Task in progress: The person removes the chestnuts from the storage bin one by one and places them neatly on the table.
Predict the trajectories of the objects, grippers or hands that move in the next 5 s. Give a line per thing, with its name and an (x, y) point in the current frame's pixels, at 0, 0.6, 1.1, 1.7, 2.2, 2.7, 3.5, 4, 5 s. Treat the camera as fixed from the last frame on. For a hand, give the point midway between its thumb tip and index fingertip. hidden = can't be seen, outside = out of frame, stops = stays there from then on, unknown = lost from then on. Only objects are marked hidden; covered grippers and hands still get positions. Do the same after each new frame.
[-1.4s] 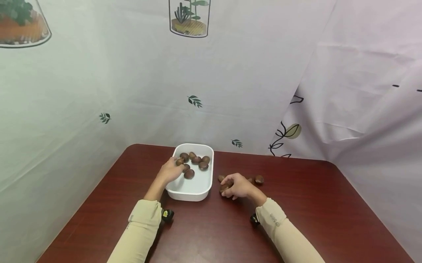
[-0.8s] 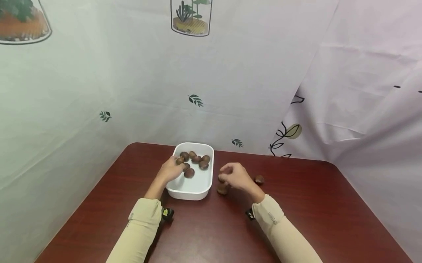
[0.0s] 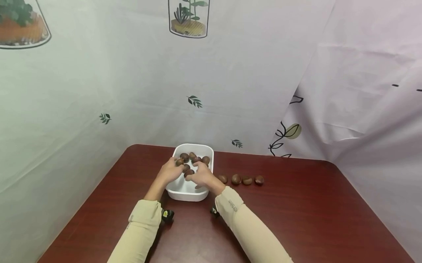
brown chestnut: (189, 173) (186, 176) (181, 184) (186, 170) (201, 171) (233, 184) (235, 193) stops
right hand: (186, 173) (181, 179) (177, 185) (177, 175) (197, 172) (230, 185) (233, 193) (233, 191) (184, 172)

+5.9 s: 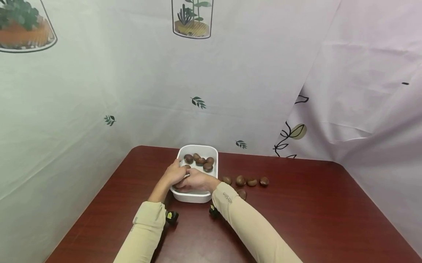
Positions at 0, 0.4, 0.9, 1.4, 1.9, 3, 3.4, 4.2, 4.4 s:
brown chestnut: (180, 185) (187, 182) (195, 178) (235, 183) (256, 193) (255, 195) stops
brown chestnut: (208, 167) (208, 167) (208, 167) (208, 167) (208, 167) (208, 167) (205, 167) (201, 167) (197, 169)
right hand: (171, 184) (167, 190) (184, 186) (227, 186) (251, 195) (207, 173) (195, 168) (195, 170) (191, 173)

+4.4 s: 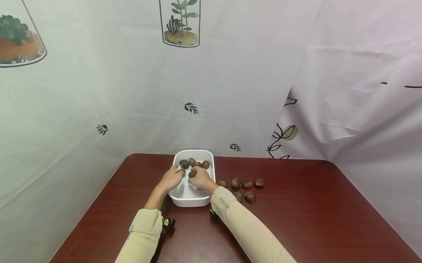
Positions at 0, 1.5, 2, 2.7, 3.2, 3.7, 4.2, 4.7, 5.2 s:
brown chestnut: (193, 174) (231, 185) (260, 193) stops
right hand: (186, 178) (228, 186) (258, 192) (261, 192) (237, 179) (193, 173) (180, 172) (171, 183) (172, 186)

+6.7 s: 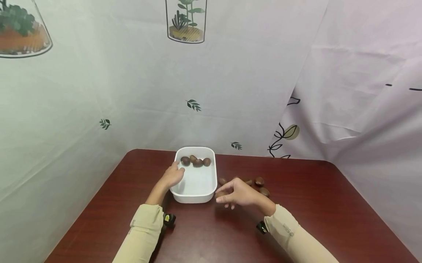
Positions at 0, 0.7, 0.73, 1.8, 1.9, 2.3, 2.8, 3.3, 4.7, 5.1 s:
brown chestnut: (222, 195) (224, 208) (224, 208) (227, 202) stops
brown chestnut: (198, 163) (198, 163) (198, 163) (198, 163) (198, 163) (198, 162) (193, 167) (189, 173) (214, 185) (236, 193)
right hand: (213, 201) (219, 212) (219, 212) (196, 166) (194, 165) (192, 164) (188, 169) (182, 179) (208, 188) (230, 198)

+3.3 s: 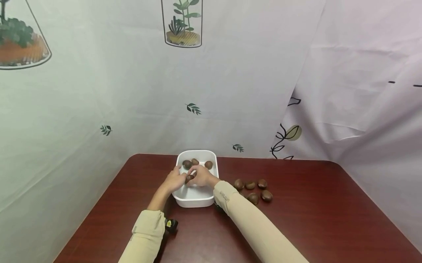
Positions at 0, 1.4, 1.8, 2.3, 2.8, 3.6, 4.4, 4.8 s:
brown chestnut: (191, 177) (215, 189) (238, 196) (246, 206) (242, 209) stops
right hand: (183, 183) (209, 192) (232, 201) (242, 209) (240, 212) (233, 193) (198, 168) (198, 167)

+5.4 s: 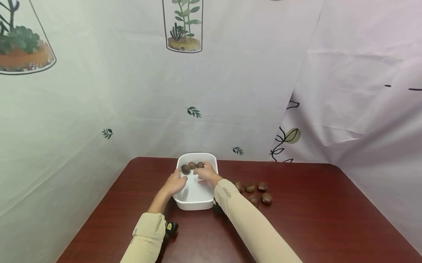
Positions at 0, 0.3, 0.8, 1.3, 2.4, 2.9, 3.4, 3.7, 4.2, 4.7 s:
dark brown chestnut: (185, 169) (185, 169) (185, 171) (184, 173) (189, 184) (220, 193) (252, 206) (255, 210) stops
right hand: (193, 170) (192, 169) (184, 173) (182, 174) (181, 187) (213, 196) (247, 209) (251, 213) (253, 217) (253, 202)

